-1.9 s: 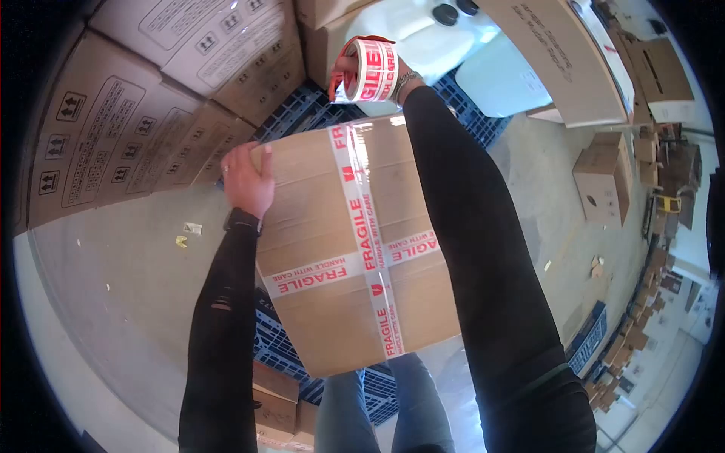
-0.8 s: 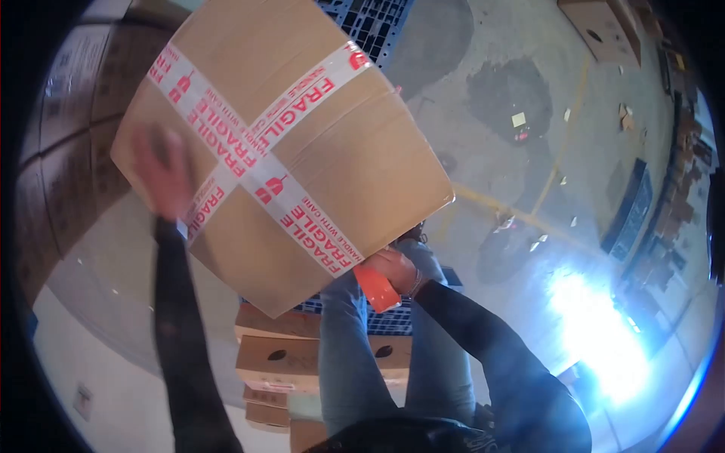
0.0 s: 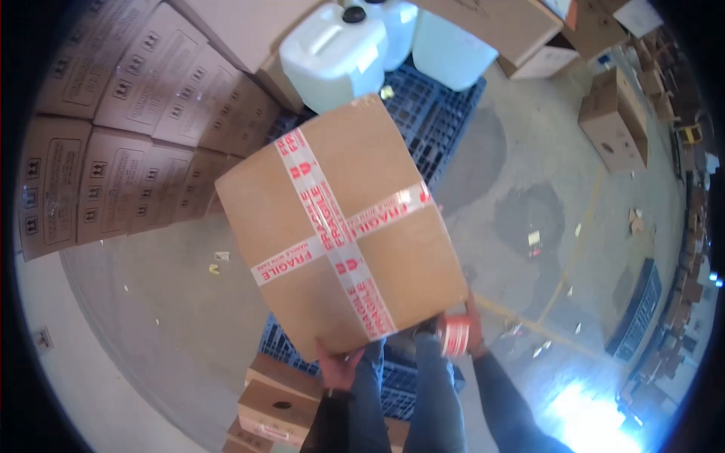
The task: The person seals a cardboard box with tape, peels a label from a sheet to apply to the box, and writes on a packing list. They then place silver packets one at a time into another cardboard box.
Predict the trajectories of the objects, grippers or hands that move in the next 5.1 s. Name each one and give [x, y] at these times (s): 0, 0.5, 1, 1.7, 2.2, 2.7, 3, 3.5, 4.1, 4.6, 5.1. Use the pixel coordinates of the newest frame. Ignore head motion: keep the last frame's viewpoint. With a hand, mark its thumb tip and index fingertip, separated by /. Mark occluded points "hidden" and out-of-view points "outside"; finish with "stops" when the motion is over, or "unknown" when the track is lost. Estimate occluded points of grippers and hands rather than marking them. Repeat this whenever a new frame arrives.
cardboard box with crossed fragile tape: [340, 232] [273, 190] stops
orange tape dispenser with fragile tape: [454, 335] [340, 351] [313, 193] stops
left hand: [316, 340]/[332, 330] [204, 275]/[205, 271] [299, 377]/[288, 366] [272, 282]/[250, 268] [252, 262]/[226, 248] [266, 354]/[245, 346] [313, 402]/[323, 417] [522, 346]/[500, 331] outside/[351, 439] unknown
right hand: [448, 315]/[454, 296] [325, 331]/[319, 318] [303, 213]/[296, 181] [270, 206]/[257, 172] [292, 146]/[287, 125] [344, 102]/[351, 72] [603, 244]/[587, 212] [626, 355]/[623, 349] [605, 394]/[607, 384] unknown

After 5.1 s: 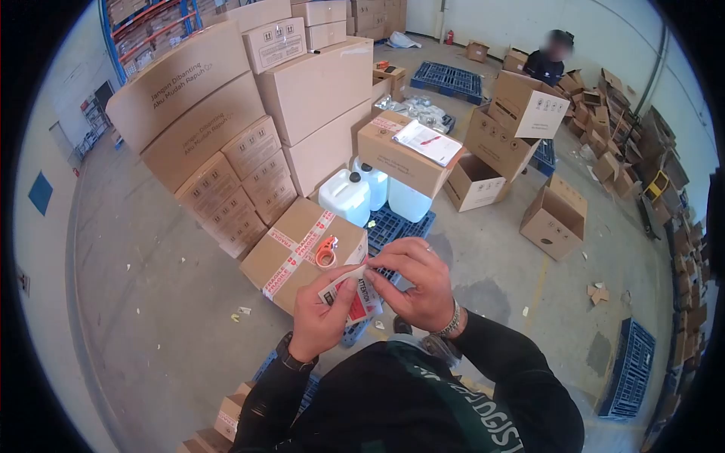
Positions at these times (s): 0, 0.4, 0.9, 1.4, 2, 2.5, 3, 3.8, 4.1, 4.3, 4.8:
orange tape dispenser with fragile tape: [326, 254] [326, 254] [326, 254] [326, 254] [326, 254] [326, 254] [326, 254] [326, 254] [327, 263] [327, 261] [423, 257]
red and white attention label: [351, 297] [344, 293] [348, 290] [333, 291] [333, 316] [289, 245] [298, 250] stops
pale yellow label backing paper: hidden [347, 288] [348, 288] [333, 290] [280, 276] [263, 272] [304, 272] [290, 285] [295, 317] [318, 342] hidden
left hand: [354, 283]/[360, 269] [351, 291]/[356, 278] [343, 304]/[353, 301] [335, 311]/[344, 304] [328, 300]/[331, 272] [245, 277]/[247, 276] [299, 262]/[292, 254] [283, 273]/[281, 270] [303, 314]/[302, 321] [326, 342]/[323, 349] [339, 290]/[335, 302]
right hand: [376, 275]/[377, 263] [373, 290]/[375, 281] [370, 306]/[388, 302] [359, 309]/[386, 308] [341, 286]/[352, 283] [302, 235]/[304, 234] [308, 245]/[310, 247] [314, 243]/[308, 233] [325, 265]/[322, 260] [325, 260]/[325, 258] [426, 249]/[418, 250]

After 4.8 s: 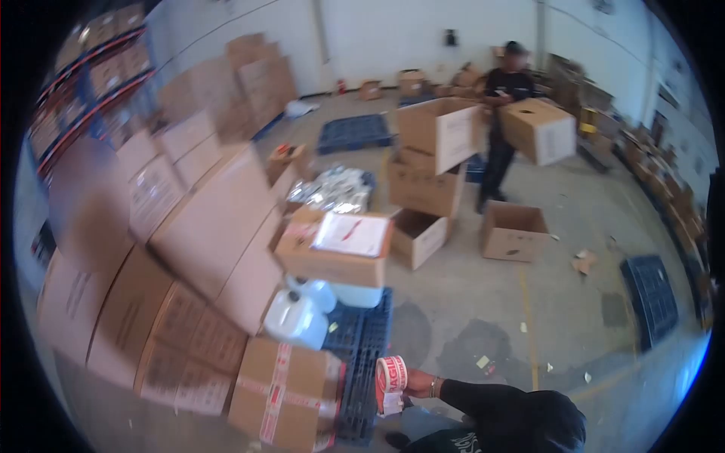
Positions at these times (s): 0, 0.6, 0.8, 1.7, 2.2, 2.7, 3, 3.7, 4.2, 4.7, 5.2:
orange tape dispenser with fragile tape: [391, 383] [483, 302] [496, 269] [384, 212] [358, 196] [299, 232] [300, 224] stops
left hand: [326, 430]/[329, 439] [366, 350]/[367, 355] [385, 332]/[385, 345] [344, 290]/[347, 305] [383, 322]/[370, 334] [406, 284]/[403, 295] [402, 279]/[399, 291] [353, 268]/[349, 276] [412, 116]/[410, 108] [441, 111]/[440, 107] [395, 177]/[390, 171]
right hand: [390, 374]/[382, 375] [486, 300]/[480, 296] [497, 265]/[492, 265] [379, 211]/[376, 213] [355, 193]/[350, 196] [296, 225]/[291, 226] [303, 214]/[295, 208] [358, 223]/[357, 224] [376, 201]/[375, 198] [389, 203]/[386, 201] [380, 222]/[379, 218]

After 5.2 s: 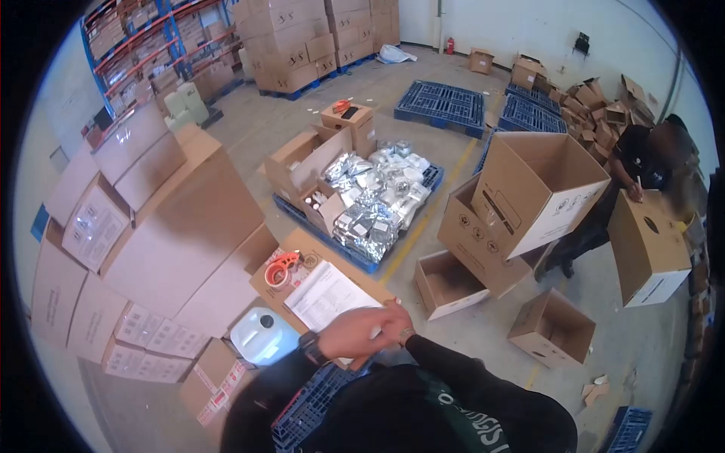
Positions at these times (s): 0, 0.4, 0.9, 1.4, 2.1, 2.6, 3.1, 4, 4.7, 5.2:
clipboard with packing list: [330, 304] [335, 313] [339, 313] [328, 306] [335, 312] [331, 313] [329, 317] [330, 319] [329, 317] [327, 311]
left hand: [394, 342]/[398, 315] [337, 350]/[321, 349] [326, 344]/[331, 353] [267, 309]/[283, 302] [255, 270]/[258, 271] [246, 276]/[248, 273] [262, 284]/[261, 277] [263, 289]/[262, 283] [281, 303]/[274, 290] [342, 361]/[328, 334]
right hand: [378, 320]/[383, 309] [374, 313]/[382, 308] [377, 307]/[388, 309] [373, 301]/[378, 304] [376, 303]/[384, 304] stops

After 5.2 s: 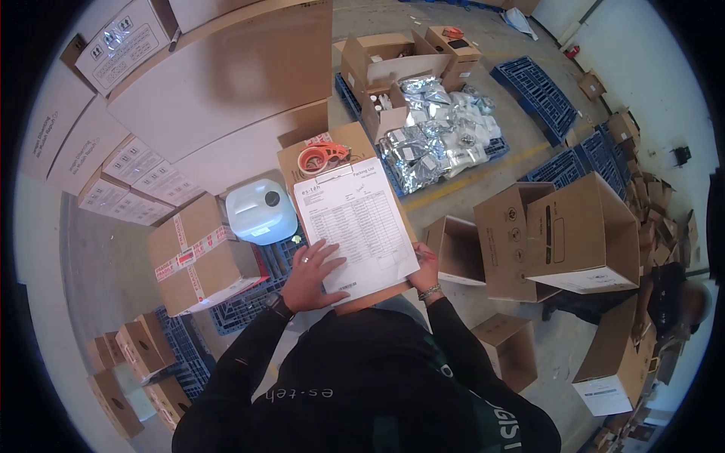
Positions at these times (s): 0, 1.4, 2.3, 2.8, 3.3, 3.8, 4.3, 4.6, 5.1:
clipboard with packing list: [356, 236] [354, 242] [349, 237] [339, 236] [334, 225] [332, 223] [343, 223] stops
red pen: hidden [423, 252] [427, 251] [432, 252] [436, 249] [459, 244] [454, 225] [451, 226] [486, 237]
left hand: [345, 298]/[346, 263] [290, 190]/[300, 185] [243, 150]/[255, 143] [259, 131]/[225, 124] [235, 172]/[269, 165] [293, 239]/[296, 208] [297, 244]/[301, 205] [295, 253]/[299, 211] [293, 258]/[294, 214]
right hand: [401, 254]/[406, 252] [404, 245]/[406, 248] [402, 244]/[404, 245] [401, 242]/[402, 244] [401, 238]/[403, 239] [438, 223]/[425, 226] [426, 192]/[424, 199] [415, 191]/[423, 204] [475, 202]/[466, 207]

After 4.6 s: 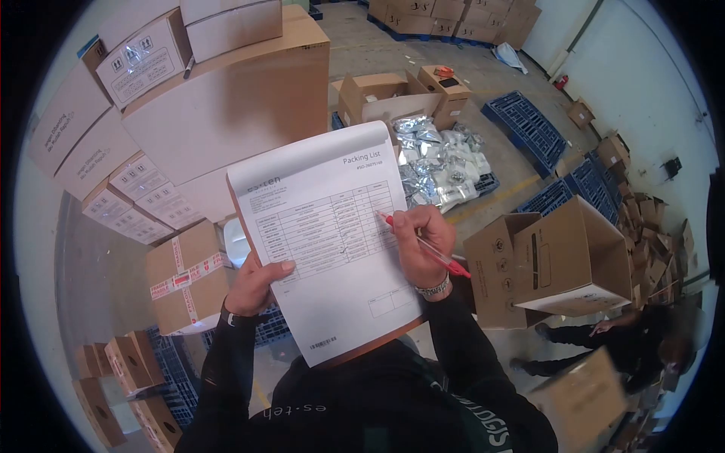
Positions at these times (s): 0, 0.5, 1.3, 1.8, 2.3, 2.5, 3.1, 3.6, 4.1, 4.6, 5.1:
clipboard with packing list: [331, 247] [329, 247] [353, 242] [367, 208] [380, 179] [368, 231] [365, 239] [369, 238] [360, 242] [360, 247] [355, 237]
red pen: [427, 246] [460, 255] [444, 300] [435, 291] [428, 283] [425, 281] [429, 293] [431, 294] [433, 302] [428, 302] hidden
left hand: [290, 268]/[295, 233] [287, 272]/[290, 235] [282, 219]/[265, 178] [489, 324]/[510, 304] [438, 206]/[462, 183] [321, 159]/[367, 109] [210, 406]/[245, 384] [186, 365]/[179, 216] [290, 172]/[288, 172] [295, 222]/[296, 196] [281, 288]/[274, 231]
right hand: [395, 215]/[403, 227] [448, 224]/[441, 229] [426, 271]/[416, 273] [411, 263]/[406, 263] [420, 272]/[415, 271] [418, 261]/[414, 261] [421, 275]/[417, 274] [423, 276]/[418, 278] [421, 279]/[412, 277] [414, 278]/[408, 276] [401, 289]/[407, 268]

